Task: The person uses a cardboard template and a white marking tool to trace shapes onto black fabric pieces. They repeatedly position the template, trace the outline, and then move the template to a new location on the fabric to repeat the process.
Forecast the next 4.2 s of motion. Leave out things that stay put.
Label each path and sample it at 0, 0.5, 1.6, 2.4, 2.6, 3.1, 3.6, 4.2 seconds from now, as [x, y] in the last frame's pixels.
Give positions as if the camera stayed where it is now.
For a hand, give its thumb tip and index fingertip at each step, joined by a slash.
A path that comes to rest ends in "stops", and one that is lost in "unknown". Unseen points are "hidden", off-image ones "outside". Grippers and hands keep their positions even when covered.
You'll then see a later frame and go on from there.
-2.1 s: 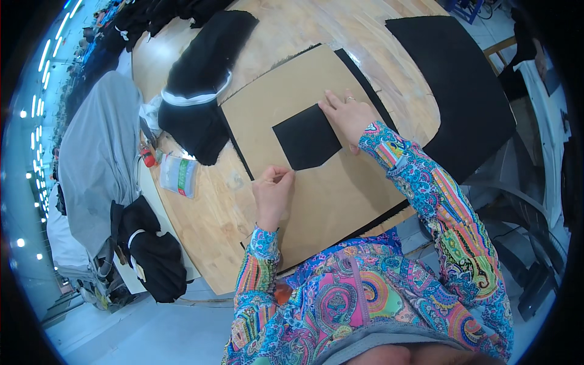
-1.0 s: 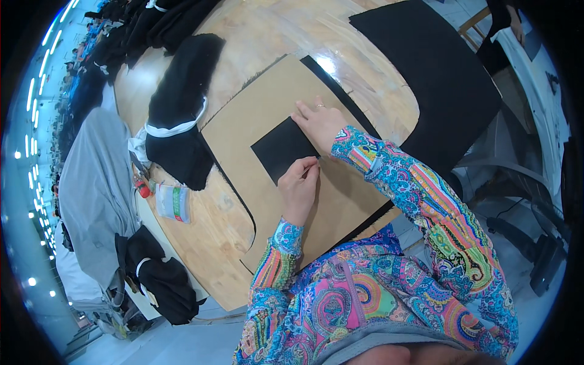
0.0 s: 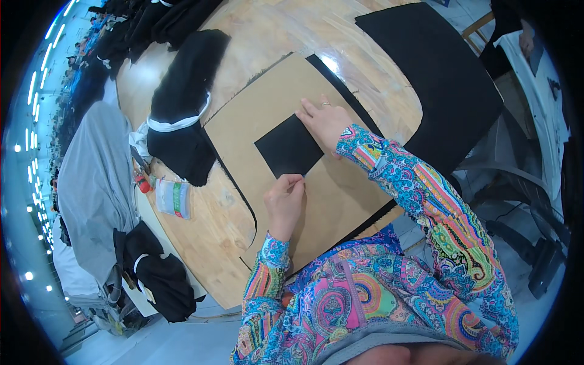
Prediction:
brown cardboard template with pocket cutout: [311, 179] [311, 179] [311, 179] [311, 179] [311, 179] [306, 179] [304, 183] [262, 204]
thin white marking pen: [296, 184] [284, 124] [313, 178] [285, 126] [303, 150] [234, 204] [256, 215] [211, 232]
left hand: [300, 180]/[298, 177] [287, 121]/[286, 119] [321, 165]/[321, 160] [293, 120]/[290, 118] [308, 143]/[308, 140] [244, 195]/[246, 193] [258, 204]/[258, 205] [224, 226]/[214, 230]
right hand: [323, 130]/[301, 111] [332, 143]/[298, 107] [318, 130]/[300, 109] [315, 127]/[301, 109] [315, 127]/[300, 110] [342, 149]/[332, 102] [356, 129]/[365, 98] [355, 149]/[348, 134]

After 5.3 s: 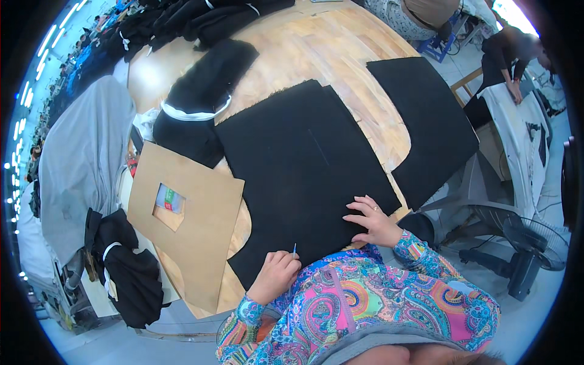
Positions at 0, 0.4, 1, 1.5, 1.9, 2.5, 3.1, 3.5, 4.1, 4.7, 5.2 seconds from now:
thin white marking pen: [295, 251] [285, 255] [257, 249] [264, 218] [275, 169] [314, 21] [414, 171] [423, 189] hidden hidden [274, 236]
black fabric panel: [301, 182] [308, 183] [311, 175] [313, 174] [477, 203] [404, 20] [426, 119] [428, 124] [428, 116] stops
left hand: [298, 273]/[298, 267] [284, 274]/[288, 270] [270, 266]/[263, 260] [227, 251]/[222, 248] [212, 272]/[191, 259] [347, 12]/[338, 16] [407, 182]/[412, 182] [419, 203]/[421, 201] [196, 206]/[193, 210] [178, 240]/[174, 243] [289, 239]/[280, 230]
right hand: [356, 240]/[346, 219] [353, 236]/[347, 220] [351, 233]/[343, 216] [383, 179]/[371, 171] [535, 176]/[538, 176] [488, 7]/outside [467, 123]/[463, 116] [476, 133]/[475, 132] [426, 120]/[432, 109] [315, 178]/[314, 154] [315, 177]/[314, 154]

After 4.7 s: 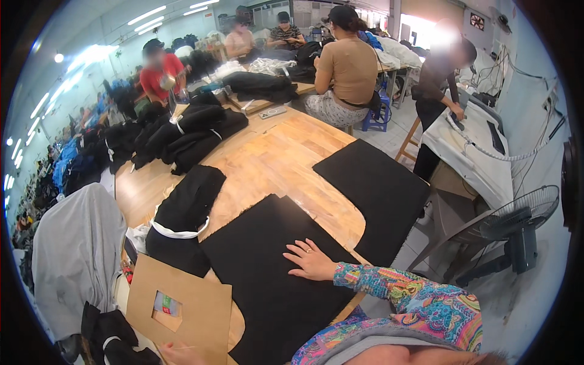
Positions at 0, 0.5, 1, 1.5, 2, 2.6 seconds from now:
thin white marking pen: hidden [266, 327] [265, 327] [261, 325] [258, 330] [211, 332]
left hand: [178, 338]/[175, 342] [281, 328]/[270, 321] [278, 326]/[269, 321] [259, 324]/[259, 314] [255, 325]/[251, 315] [206, 313]/[197, 306]
right hand: [290, 273]/[285, 254] [290, 273]/[285, 255] [318, 280]/[312, 263] [363, 313]/[366, 301] [355, 321]/[352, 316] [272, 288]/[264, 280]

